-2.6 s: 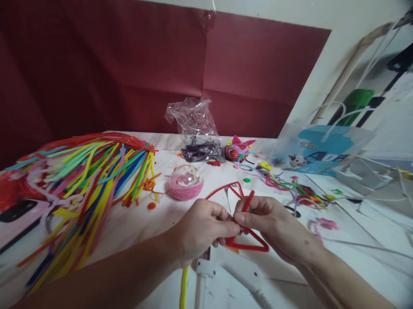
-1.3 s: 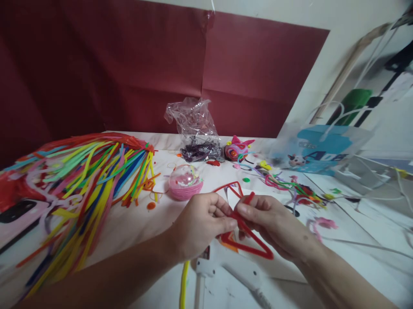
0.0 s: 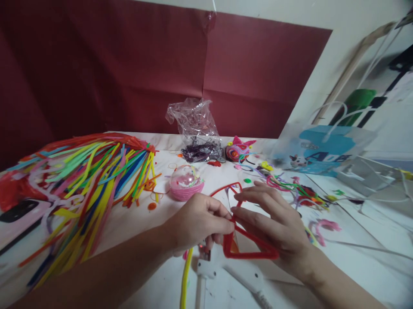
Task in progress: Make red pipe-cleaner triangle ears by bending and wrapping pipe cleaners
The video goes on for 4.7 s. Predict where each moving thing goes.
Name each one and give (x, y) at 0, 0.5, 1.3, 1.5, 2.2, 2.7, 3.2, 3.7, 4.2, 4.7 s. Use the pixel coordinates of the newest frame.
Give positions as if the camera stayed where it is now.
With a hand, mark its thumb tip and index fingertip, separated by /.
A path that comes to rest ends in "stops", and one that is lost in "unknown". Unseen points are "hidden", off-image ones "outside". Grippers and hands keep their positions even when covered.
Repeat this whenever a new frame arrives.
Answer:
red pipe-cleaner triangle: (245, 244) (252, 233) (240, 205) (239, 203) (238, 203) (235, 199) (233, 196) (236, 196) (224, 192) (225, 196)
left hand: (235, 229)/(232, 229) (241, 221)/(235, 220) (228, 201)/(225, 204) (226, 198)/(224, 205) (228, 204)/(227, 210) (229, 201)/(224, 207) (237, 205)/(235, 210) (233, 200)/(230, 207) (228, 200)/(224, 208) (232, 207)/(226, 208)
right hand: (243, 224)/(231, 216) (245, 216)/(239, 219) (238, 219)/(223, 210) (235, 219)/(224, 214) (245, 214)/(244, 216) (243, 211)/(248, 220) (239, 207)/(241, 218) (234, 212)/(245, 230) (241, 204)/(240, 218) (232, 214)/(239, 227)

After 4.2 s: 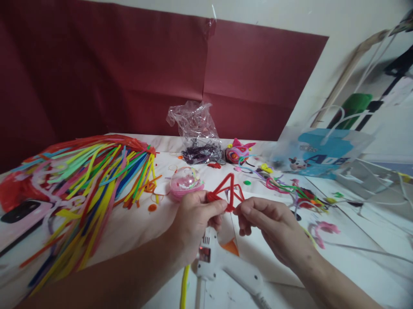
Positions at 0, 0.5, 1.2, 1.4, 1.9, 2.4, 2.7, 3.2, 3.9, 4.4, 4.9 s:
red pipe-cleaner triangle: (224, 194) (225, 198) (223, 198) (226, 200) (224, 201) (223, 204) (223, 205) (223, 209) (226, 212) (225, 214) (228, 217)
left hand: (228, 202)/(223, 209) (232, 208)/(225, 209) (232, 209)/(223, 212) (233, 213)/(224, 214) (232, 213)/(229, 212) (233, 213)/(232, 216) (234, 216)/(230, 218) (238, 222)/(238, 230) (241, 224)/(239, 232) (239, 226)/(235, 229) (241, 230)/(231, 229)
right hand: (240, 205)/(240, 219) (232, 215)/(238, 228) (230, 215)/(234, 221) (230, 215)/(233, 226) (236, 216)/(239, 221) (237, 213)/(237, 220) (238, 215)/(237, 218) (241, 220)/(239, 226) (241, 223)/(242, 233) (239, 223)/(241, 235) (239, 231)/(243, 241)

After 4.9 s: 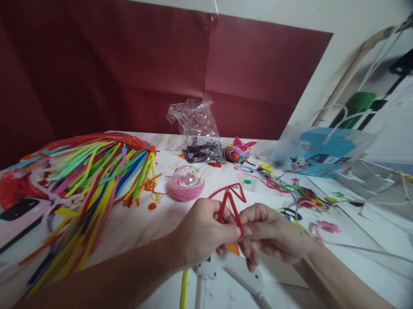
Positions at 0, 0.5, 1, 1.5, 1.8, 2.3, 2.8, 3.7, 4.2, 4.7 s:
red pipe-cleaner triangle: (229, 216) (228, 215) (227, 218) (221, 204) (221, 208) (231, 199) (234, 203) (239, 215) (243, 193) (241, 221)
left hand: (242, 230)/(233, 229) (240, 235)/(231, 229) (236, 231)/(231, 233) (234, 210)/(232, 217) (234, 210)/(235, 217) (231, 206)/(225, 216) (230, 209)/(227, 220) (239, 199)/(230, 207) (235, 191)/(233, 197) (255, 211)/(253, 204)
right hand: (240, 231)/(244, 241) (240, 231)/(245, 243) (236, 233)/(242, 244) (234, 215)/(237, 228) (234, 216)/(238, 224) (242, 202)/(245, 209) (240, 206)/(246, 218) (251, 203)/(253, 217) (243, 207)/(249, 218) (249, 235)/(256, 242)

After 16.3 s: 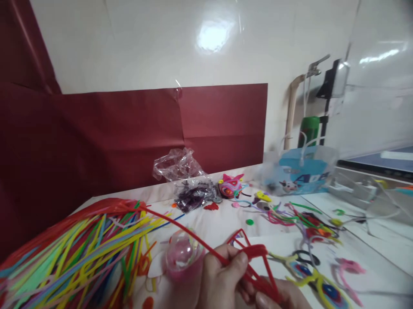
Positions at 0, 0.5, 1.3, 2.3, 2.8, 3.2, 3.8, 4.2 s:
red pipe-cleaner triangle: (259, 267) (169, 206) (239, 264) (233, 261) (233, 262) (234, 262) (235, 262) (236, 250)
long red pipe cleaner: (210, 249) (251, 205) (308, 293) (288, 300) outside outside outside outside
left hand: (246, 250)/(246, 270) (169, 207)/(160, 211) (231, 249)/(235, 249) (228, 248)/(230, 248) (230, 249)/(234, 246) (232, 250)/(237, 247) (232, 249)/(238, 247) (236, 251)/(239, 248)

